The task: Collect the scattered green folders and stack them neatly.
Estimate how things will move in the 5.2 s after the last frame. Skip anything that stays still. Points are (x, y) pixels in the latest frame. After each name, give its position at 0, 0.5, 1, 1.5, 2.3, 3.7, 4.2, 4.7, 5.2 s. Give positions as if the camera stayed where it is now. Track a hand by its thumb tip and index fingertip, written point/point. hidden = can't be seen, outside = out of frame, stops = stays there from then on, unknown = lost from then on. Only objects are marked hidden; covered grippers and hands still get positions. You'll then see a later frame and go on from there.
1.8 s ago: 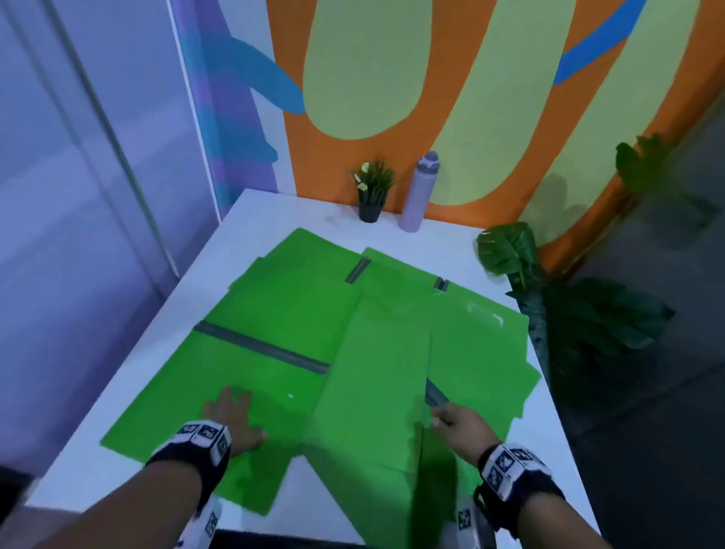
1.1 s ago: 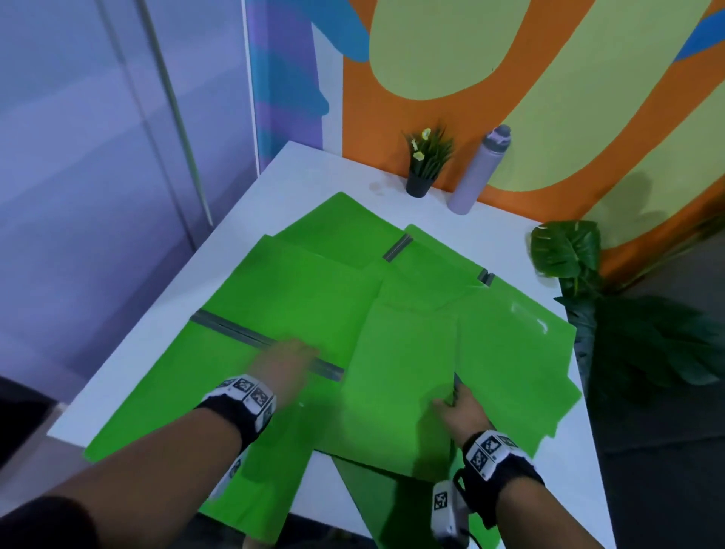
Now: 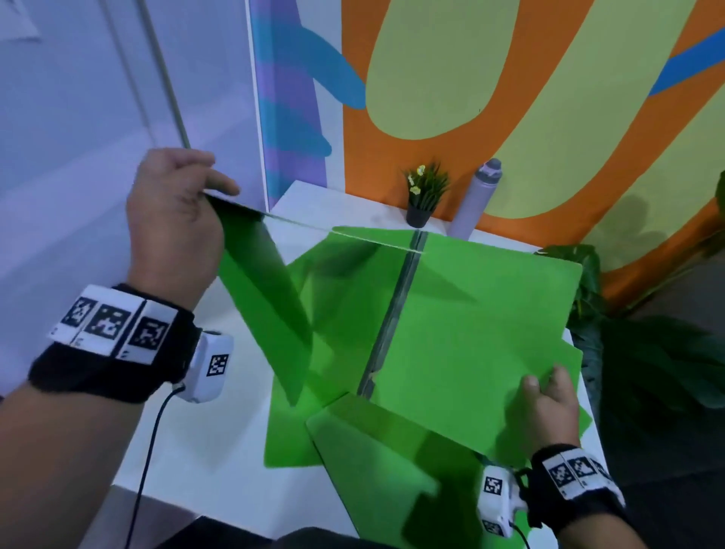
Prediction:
green folder with grey spine: (258, 289) (275, 356) (275, 316) (314, 274) hidden hidden hidden hidden hidden
green folder with grey spine: (470, 340) (495, 327) (433, 318) (388, 336) (337, 396) (317, 375) (301, 303) hidden hidden
green folder with grey spine: (413, 475) (413, 475) (413, 475) (413, 475) (478, 437) (433, 422) (464, 305) (362, 312) (417, 353)
left hand: (190, 206)/(227, 183) (203, 397)/(207, 382) (241, 358)/(247, 324) (301, 364)/(303, 325) (279, 390)/(273, 377) (255, 378)/(247, 357) (246, 325)/(263, 297) (318, 326)/(287, 308) (341, 329)/(335, 291)
right hand: (526, 378)/(531, 365) (551, 373)/(565, 362) (488, 366)/(516, 344) (448, 373)/(472, 352) (546, 510)/(565, 488) (489, 438)/(486, 428) (543, 323)/(540, 310) (378, 414)/(368, 401) (482, 378)/(509, 358)

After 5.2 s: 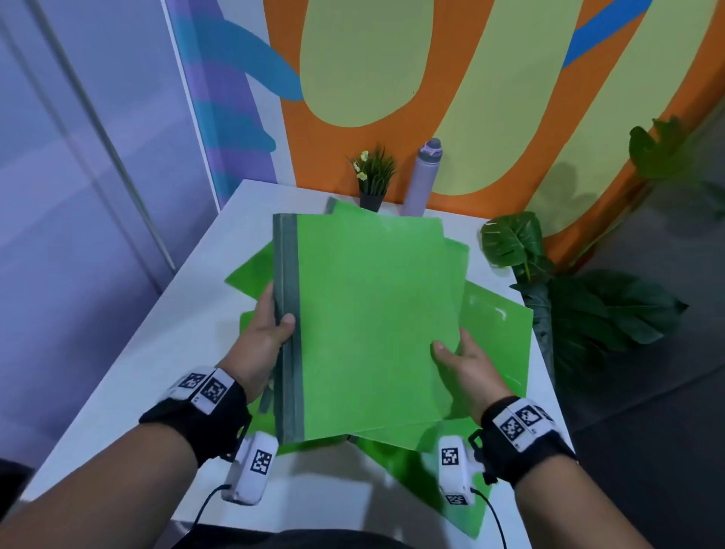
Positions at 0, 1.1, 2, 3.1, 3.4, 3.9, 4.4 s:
green folder with grey spine: (365, 326) (528, 321) (525, 292) hidden hidden hidden hidden
green folder with grey spine: (419, 470) (398, 377) (382, 358) (288, 366) (269, 390) (241, 342) (223, 287)
green folder with grey spine: hidden (259, 402) (259, 402) (406, 346) (398, 352) (395, 320) (337, 282)
left hand: (291, 315)/(282, 278) (383, 439)/(362, 418) (339, 345)/(335, 347) (232, 401)/(225, 393) (211, 431)/(191, 423) (185, 379)/(164, 332) (218, 294)/(220, 286)
right hand: (431, 342)/(457, 321) (574, 359)/(583, 330) (575, 333)/(586, 300) (397, 366)/(407, 350) (434, 392)/(449, 383) (458, 352)/(470, 334) (407, 320)/(420, 293)

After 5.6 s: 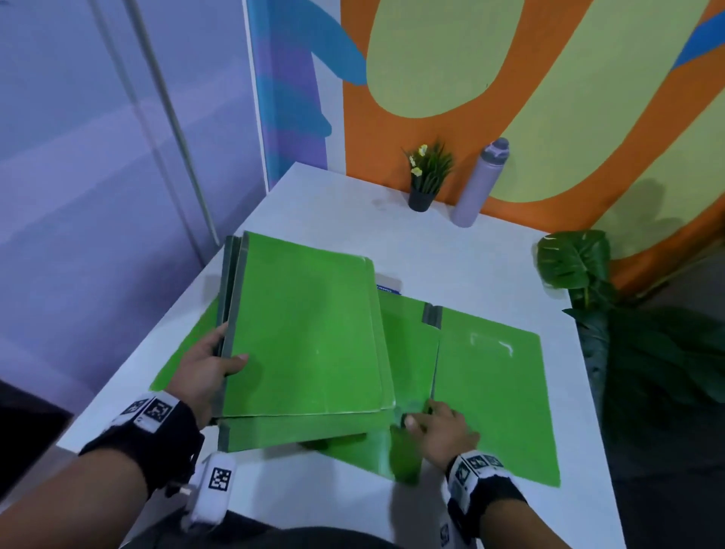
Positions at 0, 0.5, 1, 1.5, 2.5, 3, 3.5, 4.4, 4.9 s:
green folder with grey spine: (306, 328) (411, 368) (435, 392) (442, 375) hidden hidden hidden hidden hidden
green folder with grey spine: (187, 351) (258, 352) (267, 358) (301, 328) (346, 364) (294, 354) (279, 354) hidden hidden
green folder with white scuff mark: (493, 385) (532, 379) (532, 379) (532, 379) (532, 379) (475, 391) (461, 388) (334, 308) (361, 318)
left hand: (247, 360)/(234, 321) (318, 353)/(312, 333) (287, 391)/(283, 385) (229, 312)/(238, 300) (297, 371)/(278, 360) (250, 358)/(230, 341) (236, 362)/(209, 349) (251, 328)/(248, 310) (292, 340)/(288, 308)
right hand: (408, 417)/(404, 408) (470, 401)/(493, 374) (495, 420)/(518, 394) (500, 406)/(523, 384) (428, 376)/(428, 359) (487, 454)/(520, 427) (493, 444)/(517, 440) (415, 330)/(410, 310) (424, 369)/(428, 331)

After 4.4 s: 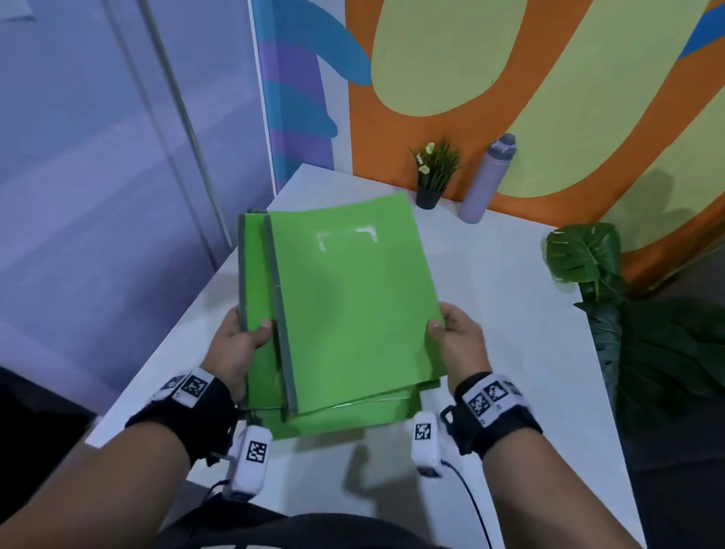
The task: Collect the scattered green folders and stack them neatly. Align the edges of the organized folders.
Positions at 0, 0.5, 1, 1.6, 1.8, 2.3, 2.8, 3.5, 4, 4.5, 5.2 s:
green folder with white scuff mark: (357, 303) (383, 313) (398, 357) (396, 366) (398, 366) (388, 370) (384, 368) (382, 365) (381, 366) (381, 371) (381, 381)
left hand: (270, 326)/(266, 309) (311, 337)/(306, 306) (338, 366)/(328, 303) (339, 369)/(320, 302) (346, 366)/(327, 302) (328, 333)/(310, 308) (299, 307)/(314, 294) (306, 313)/(313, 299) (299, 305)/(309, 297) (309, 308)/(317, 299) (300, 329)/(322, 296)
right hand: (430, 325)/(425, 306) (440, 363)/(443, 326) (455, 369)/(477, 314) (480, 351)/(497, 288) (466, 354)/(487, 304) (471, 358)/(475, 323) (477, 360)/(482, 328) (468, 362)/(473, 331) (469, 359)/(472, 323) (467, 360)/(471, 324) (467, 360)/(474, 318)

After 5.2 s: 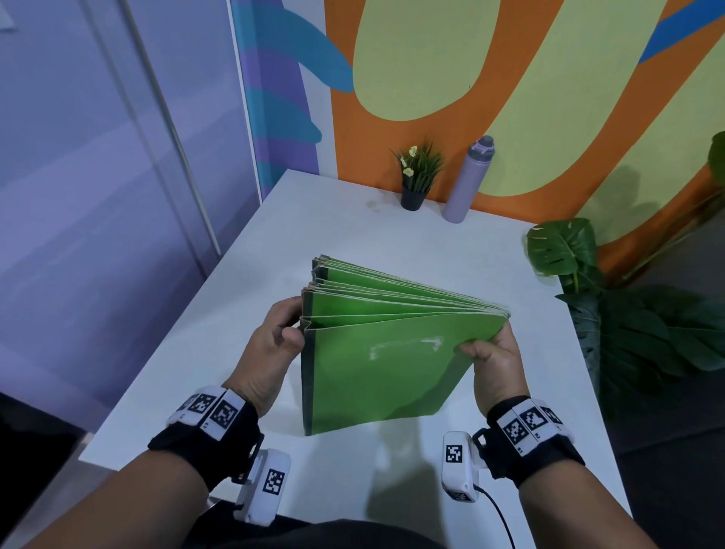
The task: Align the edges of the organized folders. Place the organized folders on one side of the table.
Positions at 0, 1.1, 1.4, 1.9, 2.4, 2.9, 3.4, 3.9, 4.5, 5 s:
green folder with white scuff mark: (385, 371) (390, 360) (389, 366) (388, 366) (384, 350) (380, 351) (382, 315) (406, 298) (384, 273) (369, 262)
left hand: (301, 329)/(318, 297) (329, 316)/(321, 293) (330, 323)/(314, 286) (327, 313)/(315, 278) (328, 307)/(313, 260) (332, 325)/(304, 268) (322, 289)/(306, 260) (332, 324)/(326, 320) (319, 304)/(315, 297) (320, 290)/(315, 284)
right hand: (460, 352)/(464, 312) (457, 357)/(469, 320) (462, 353)/(482, 310) (458, 353)/(470, 318) (459, 336)/(497, 285) (446, 341)/(464, 306) (452, 329)/(448, 313) (479, 307)/(485, 324) (460, 312)/(447, 314) (434, 317)/(425, 305)

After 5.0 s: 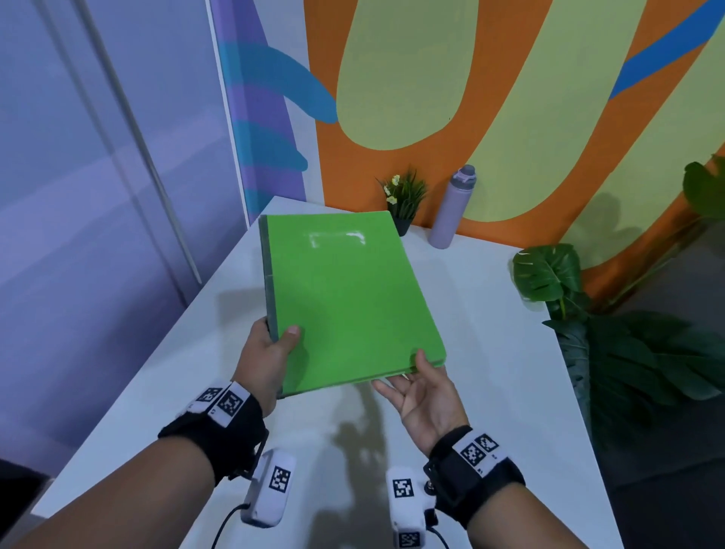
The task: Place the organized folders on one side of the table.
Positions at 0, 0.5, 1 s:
green folder with white scuff mark: (346, 297) (439, 302) (456, 306)
left hand: (294, 326)/(290, 319) (296, 370)/(279, 349) (279, 396)/(264, 375)
right hand: (411, 354)/(403, 340) (462, 346)/(454, 341) (476, 337)/(472, 355)

